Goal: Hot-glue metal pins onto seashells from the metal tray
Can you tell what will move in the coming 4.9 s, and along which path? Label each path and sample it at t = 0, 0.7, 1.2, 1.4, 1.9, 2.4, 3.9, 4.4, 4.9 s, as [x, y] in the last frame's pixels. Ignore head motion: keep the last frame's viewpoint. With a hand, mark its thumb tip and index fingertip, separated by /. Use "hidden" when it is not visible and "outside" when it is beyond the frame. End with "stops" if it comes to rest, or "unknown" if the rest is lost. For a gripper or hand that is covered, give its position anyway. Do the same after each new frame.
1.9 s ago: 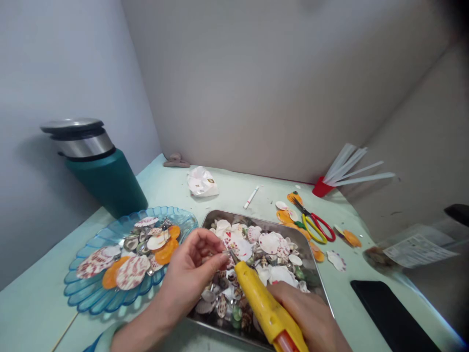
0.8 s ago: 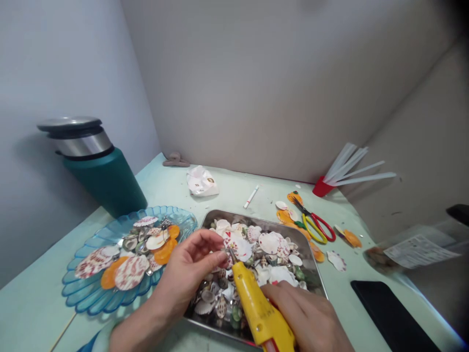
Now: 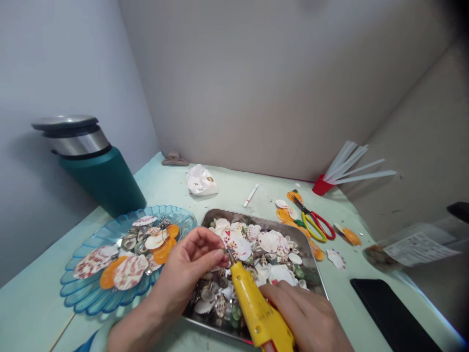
yellow hot glue gun: [256, 313] [258, 313] [285, 298] [286, 296] [284, 297] [286, 295] [286, 295] [288, 293] [288, 290]
right hand: [266, 326]/[260, 295] [266, 326]/[262, 300] [270, 320]/[267, 311] [268, 316]/[262, 301] [266, 318]/[258, 295] [267, 313]/[262, 302] [266, 311]/[262, 303] [268, 311]/[262, 298] [268, 309]/[265, 309]

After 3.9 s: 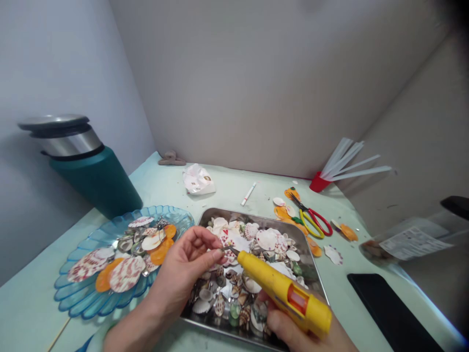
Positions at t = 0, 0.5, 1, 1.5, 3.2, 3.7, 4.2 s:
right hand: [264, 309]/[260, 300] [265, 308]/[260, 296] [266, 307]/[263, 307] stops

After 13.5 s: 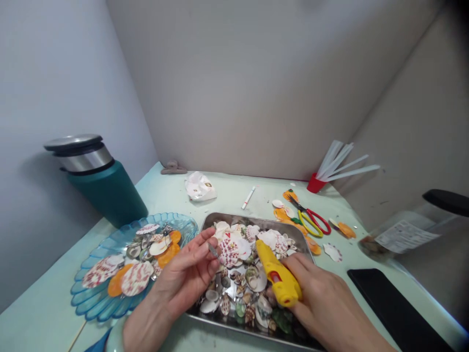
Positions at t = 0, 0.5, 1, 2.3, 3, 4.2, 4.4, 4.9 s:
yellow hot glue gun: [278, 276] [268, 278] [267, 280] [249, 291] stops
small metal pin: [213, 250] [199, 255] [196, 249] [214, 246] [224, 255] stops
small spotted seashell: hidden hidden hidden [242, 242] [236, 252] [232, 253] stops
left hand: [212, 248]/[213, 231] [201, 253]/[213, 225] [199, 248]/[210, 222] [211, 246]/[206, 225] [222, 254]/[213, 232] [224, 257]/[215, 236] [222, 254]/[213, 235] [222, 253]/[213, 234]
right hand: [295, 289]/[286, 280] [280, 294]/[282, 275] [267, 263]/[272, 275] [247, 247]/[245, 247] [244, 249]/[240, 251] [242, 256]/[236, 258] [244, 253]/[237, 254] [243, 256]/[243, 261]

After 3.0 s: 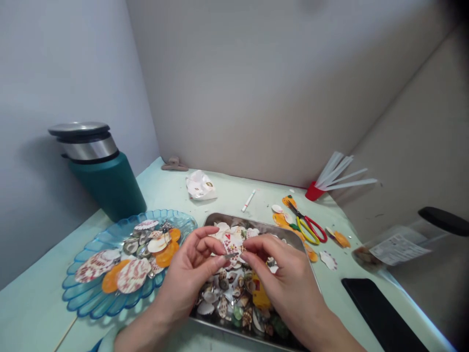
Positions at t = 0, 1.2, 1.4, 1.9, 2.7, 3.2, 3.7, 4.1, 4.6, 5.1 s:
small metal pin: [227, 257] [229, 259] [229, 257] [228, 258] [228, 258] [221, 250] [221, 250] [220, 249] [222, 253] [226, 254]
small brown speckled seashell: hidden hidden hidden hidden hidden hidden hidden hidden [236, 264] [233, 254]
left hand: [226, 256]/[217, 233] [228, 259]/[219, 237] [226, 256]/[216, 236] [226, 255]/[216, 235] [226, 257]/[217, 238] [219, 247]/[211, 232] [217, 246]/[209, 231] [217, 246]/[209, 232] [220, 249]/[211, 234] [223, 251]/[214, 236]
right hand: [248, 252]/[244, 254] [246, 258]/[240, 260] [248, 256]/[241, 257] [247, 259]/[246, 264] [239, 264]/[247, 269] [247, 274]/[249, 286] [235, 291]/[242, 297] [240, 287]/[241, 295] [245, 269]/[242, 270] [243, 258]/[239, 261]

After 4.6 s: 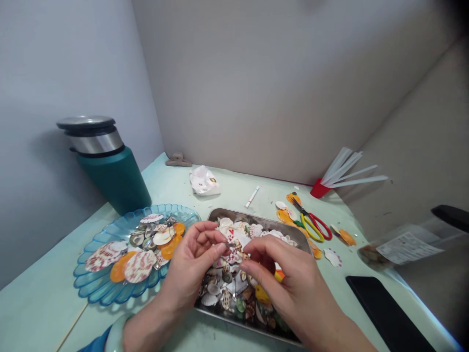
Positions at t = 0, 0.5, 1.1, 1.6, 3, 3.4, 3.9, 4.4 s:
small brown speckled seashell: [241, 257] [237, 248] [236, 248] [234, 246] [233, 248] [235, 247] [234, 251] [227, 244]
right hand: [249, 263]/[247, 263] [248, 252]/[244, 254] [239, 256]/[242, 264] [243, 258]/[237, 260] [248, 252]/[242, 252] [246, 254]/[242, 248] [241, 255]/[235, 250] [252, 247]/[244, 243]

